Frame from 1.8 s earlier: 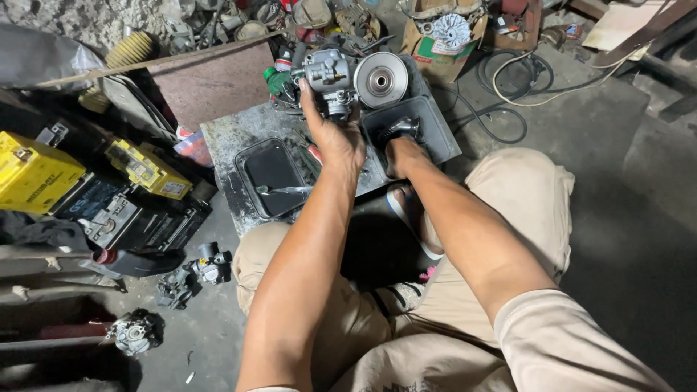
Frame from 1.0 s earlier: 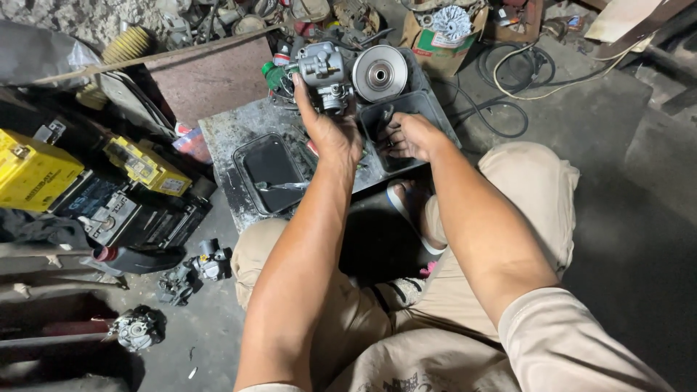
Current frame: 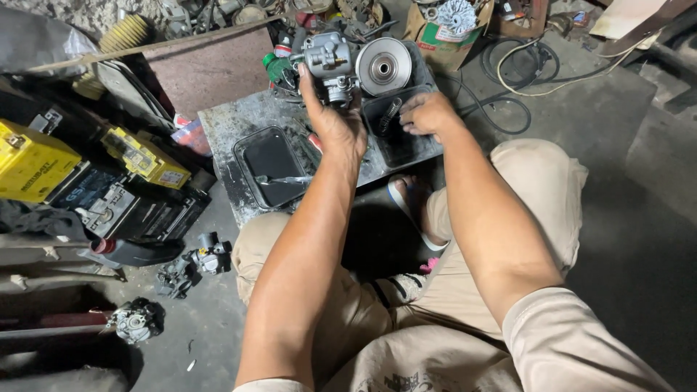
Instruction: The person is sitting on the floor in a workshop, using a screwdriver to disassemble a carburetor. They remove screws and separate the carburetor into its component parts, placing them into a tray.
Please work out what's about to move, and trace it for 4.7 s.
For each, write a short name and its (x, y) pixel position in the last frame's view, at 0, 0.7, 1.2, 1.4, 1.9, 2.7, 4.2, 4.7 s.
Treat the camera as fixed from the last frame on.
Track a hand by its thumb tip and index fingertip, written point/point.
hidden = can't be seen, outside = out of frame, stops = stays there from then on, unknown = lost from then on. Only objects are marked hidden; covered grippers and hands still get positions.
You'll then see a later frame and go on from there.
silver metal carburetor: (329, 66) (336, 69) (328, 74) (319, 78) (317, 73) (299, 74) (207, 118) (208, 123)
screwdriver with stars-and-stripes handle: (316, 142) (316, 142) hidden hidden hidden hidden (288, 67) (281, 77)
small metal screw: hidden (405, 96) (366, 13) (330, 29) (309, 43) hidden hidden hidden
left hand: (302, 71)/(317, 59) (306, 67)/(326, 59) (295, 68)/(299, 75) (292, 71)/(288, 83) (291, 62)/(285, 78) (272, 64)/(261, 107) (193, 100)/(181, 128) (203, 101)/(185, 129)
right hand: (400, 119)/(401, 113) (404, 87)/(403, 85) (365, 21)/(360, 9) (332, 34)/(330, 27) (312, 45)/(314, 38) (297, 2)/(334, 38) (298, 65)/(292, 51) (289, 76)/(285, 61)

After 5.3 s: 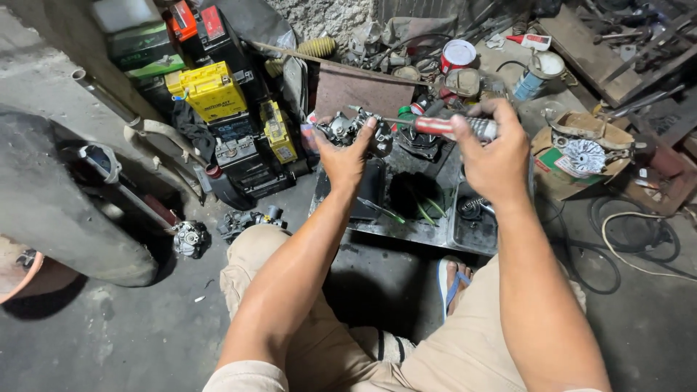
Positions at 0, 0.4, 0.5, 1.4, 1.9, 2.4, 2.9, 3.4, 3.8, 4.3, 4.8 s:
silver metal carburetor: (355, 131) (357, 132) (358, 132) (350, 121) (350, 124) (352, 124) (345, 120) (343, 116) (341, 109) (335, 103) (341, 104)
screwdriver with stars-and-stripes handle: (436, 126) (439, 131) (439, 129) (424, 147) (414, 149) (418, 150) (416, 150) (410, 158) (414, 158) (403, 162) (417, 157)
left hand: (368, 131)/(330, 130) (371, 132)/(331, 129) (372, 132)/(332, 130) (358, 105)/(320, 128) (358, 112)/(330, 127) (369, 116)/(328, 123) (362, 116)/(317, 120) (366, 109)/(312, 105) (372, 118)/(316, 103) (365, 105)/(311, 87) (369, 103)/(322, 88)
right hand: (457, 121)/(473, 118) (463, 119)/(474, 117) (455, 131)/(472, 115) (435, 152)/(450, 136) (428, 158)/(438, 143) (434, 151)/(448, 133) (434, 142)/(441, 132) (421, 167)/(430, 160) (420, 176)/(427, 158) (408, 170)/(414, 164) (433, 175)/(448, 151)

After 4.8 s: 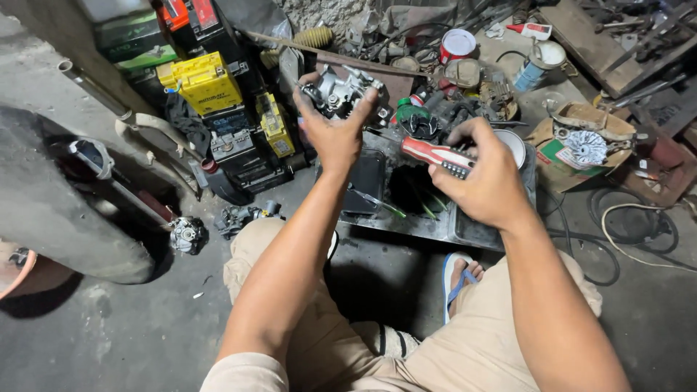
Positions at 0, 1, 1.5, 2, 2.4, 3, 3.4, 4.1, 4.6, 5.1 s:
silver metal carburetor: (341, 95) (337, 102) (336, 101) (333, 97) (342, 104) (343, 121) (339, 118) (346, 123) stops
screwdriver with stars-and-stripes handle: (420, 150) (415, 142) (415, 142) (412, 141) (416, 135) (414, 144) (420, 135) (443, 131) stops
left hand: (371, 93)/(321, 78) (357, 89)/(304, 85) (361, 91)/(303, 83) (352, 87)/(298, 83) (348, 87)/(323, 94) (354, 96)/(315, 105) (345, 94)/(298, 108) (355, 102)/(305, 102) (345, 101)/(310, 112) (348, 101)/(313, 114)
right hand: (437, 168)/(452, 144) (443, 135)/(451, 141) (450, 134)/(452, 155) (440, 152)/(453, 132) (444, 144)/(456, 123) (433, 160)/(436, 130) (440, 139)/(452, 123) (466, 123)/(473, 121) (471, 117)/(481, 137) (466, 128)/(474, 118)

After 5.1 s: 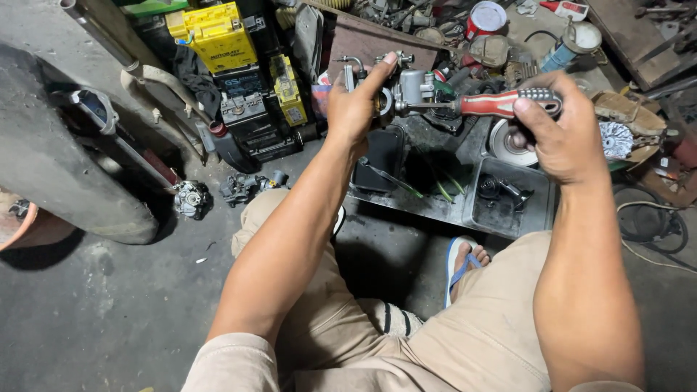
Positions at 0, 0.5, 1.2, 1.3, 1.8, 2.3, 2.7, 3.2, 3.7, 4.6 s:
silver metal carburetor: (383, 89) (387, 88) (392, 91) (392, 92) (392, 92) (387, 87) (392, 92) (390, 88) (391, 87) (384, 74)
screwdriver with stars-and-stripes handle: (484, 105) (488, 108) (487, 112) (485, 115) (485, 115) (480, 113) (483, 116) (475, 124) (479, 124) (512, 109)
left hand: (392, 60)/(343, 75) (396, 60)/(344, 64) (401, 65)/(349, 69) (401, 67)/(348, 73) (402, 66)/(350, 72) (397, 62)/(347, 66) (399, 67)/(351, 67) (400, 64)/(346, 60) (401, 64)/(349, 58) (390, 53)/(338, 61)
right hand: (515, 102)/(523, 93) (517, 117)/(531, 86) (517, 93)/(523, 112) (520, 89)/(516, 94) (511, 101)/(518, 105) (506, 114)/(516, 104) (510, 99)/(516, 110) (494, 110)/(498, 123) (492, 121)/(499, 117) (524, 105)/(518, 111)

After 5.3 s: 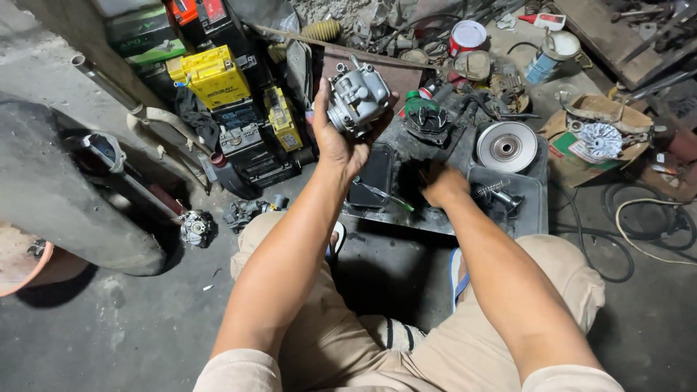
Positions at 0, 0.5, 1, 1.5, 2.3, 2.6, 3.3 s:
silver metal carburetor: (358, 99) (366, 104) (400, 116) (414, 102) (354, 110) (329, 110) (321, 112)
toothbrush with clear and green handle: (384, 195) (384, 195) (384, 195) (384, 195) (377, 188) (393, 159) (378, 138)
left hand: (323, 74)/(358, 83) (329, 77)/(362, 84) (420, 130)/(379, 69) (423, 117)/(390, 102) (364, 92)/(358, 108) (323, 80)/(308, 111) (322, 98)/(329, 112)
right hand: (426, 184)/(436, 177) (426, 189)/(440, 184) (420, 131)/(420, 113) (413, 126)/(442, 96) (394, 211)/(398, 201) (400, 169)/(405, 165) (393, 146)/(404, 145)

